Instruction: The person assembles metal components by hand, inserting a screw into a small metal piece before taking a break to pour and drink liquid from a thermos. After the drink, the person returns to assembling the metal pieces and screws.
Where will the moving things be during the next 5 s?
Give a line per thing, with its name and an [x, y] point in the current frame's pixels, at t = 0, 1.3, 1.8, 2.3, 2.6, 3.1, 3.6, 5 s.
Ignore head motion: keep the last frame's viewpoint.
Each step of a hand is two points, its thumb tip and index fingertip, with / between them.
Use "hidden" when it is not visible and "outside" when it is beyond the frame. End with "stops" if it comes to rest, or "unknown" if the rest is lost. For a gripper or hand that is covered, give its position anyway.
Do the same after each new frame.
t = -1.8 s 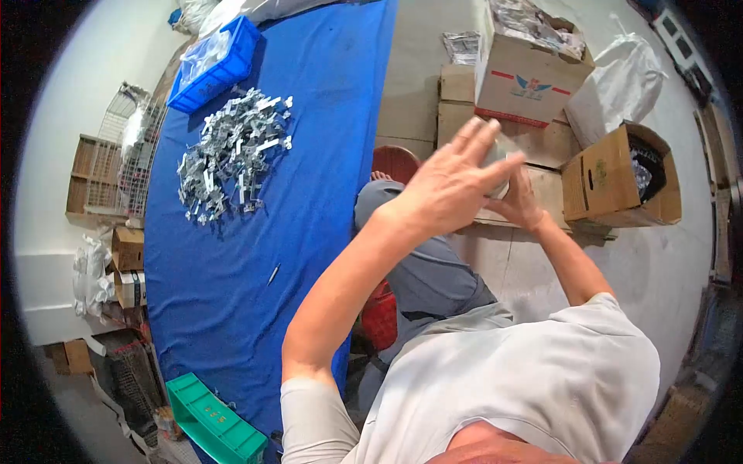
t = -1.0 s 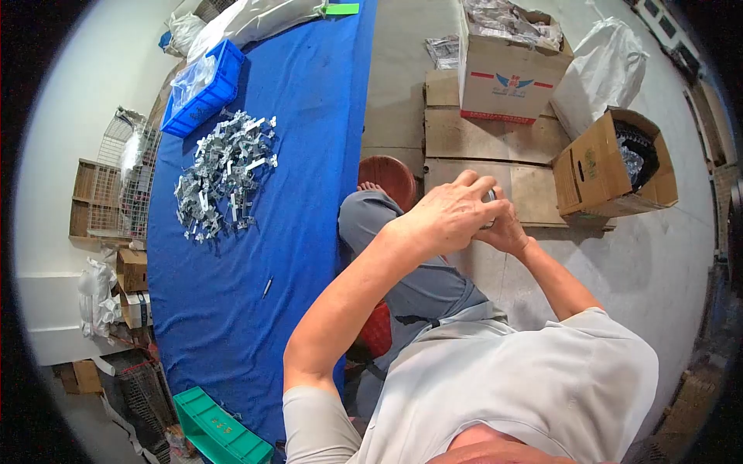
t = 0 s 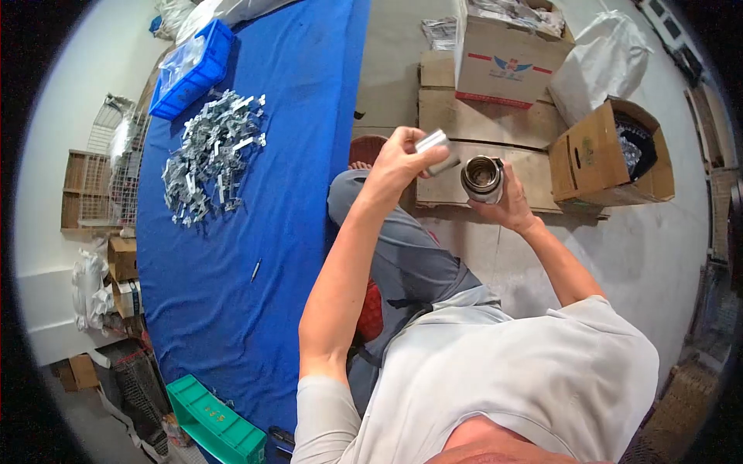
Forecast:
steel thermos bottle: [484, 182] [514, 155] [511, 155] [487, 128] [447, 54] [314, 26] [312, 27] [256, 41]
steel thermos cup lid: [437, 153] [448, 169] [447, 168] [434, 131] [347, 97] [292, 108] stops
left hand: [445, 148]/[431, 139] [453, 190]/[444, 151] [453, 189]/[443, 150] [443, 152]/[425, 112] [363, 110]/[334, 85] [308, 115]/[276, 101] [288, 188]/[268, 176] [204, 205]/[199, 198]
right hand: [472, 202]/[488, 160] [513, 171]/[494, 133] [509, 171]/[494, 132] [480, 148]/[486, 106] [432, 66]/[440, 34] [283, 16]/outside [289, 16]/outside [253, 271]/[250, 266]

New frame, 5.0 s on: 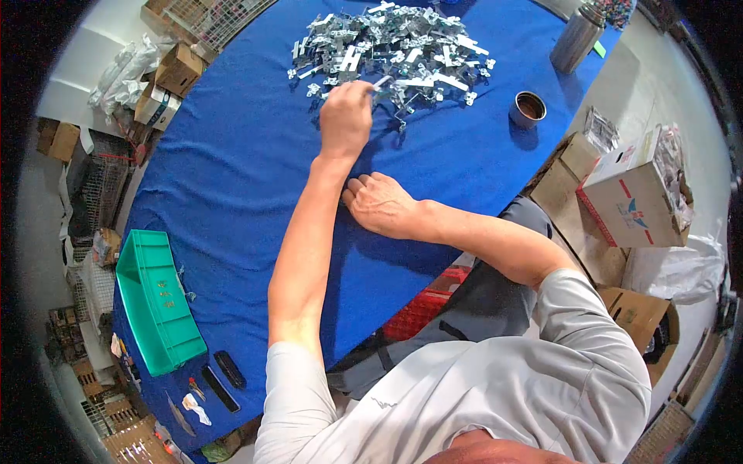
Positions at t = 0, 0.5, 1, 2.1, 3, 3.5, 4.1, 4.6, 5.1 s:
metal hinge bracket: [378, 84] [301, 177] [319, 224] [318, 228] [318, 228] [318, 228] [330, 215] [324, 210] [328, 208]
thin metal pin tool: hidden [349, 185] [345, 187] [347, 191] [346, 191] [347, 190] [344, 187] [339, 174] [340, 171]
left hand: [369, 96]/[368, 85] [304, 185]/[295, 168] [313, 247]/[300, 240] [340, 324]/[350, 307] [337, 327]/[341, 314] [387, 363]/[388, 351] [336, 211]/[326, 198] [313, 190]/[311, 182] [313, 190]/[312, 176]
right hand: [359, 208]/[358, 199] [362, 189]/[362, 183] [358, 187]/[358, 183] [358, 191]/[358, 185] [353, 189]/[355, 184] [356, 188]/[356, 183] [353, 184]/[357, 180] [341, 175]/[343, 170] [340, 177]/[342, 169]

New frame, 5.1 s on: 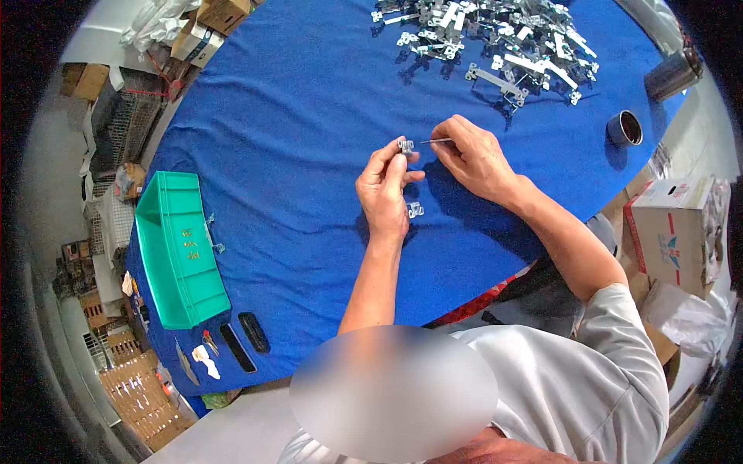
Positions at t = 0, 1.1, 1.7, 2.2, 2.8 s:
metal hinge bracket: [409, 177] [403, 189] stops
thin metal pin tool: [438, 140] [429, 158] stops
left hand: [399, 155]/[400, 138] [395, 163]/[395, 150] stops
right hand: [436, 147]/[440, 139] [428, 166]/[434, 158] stops

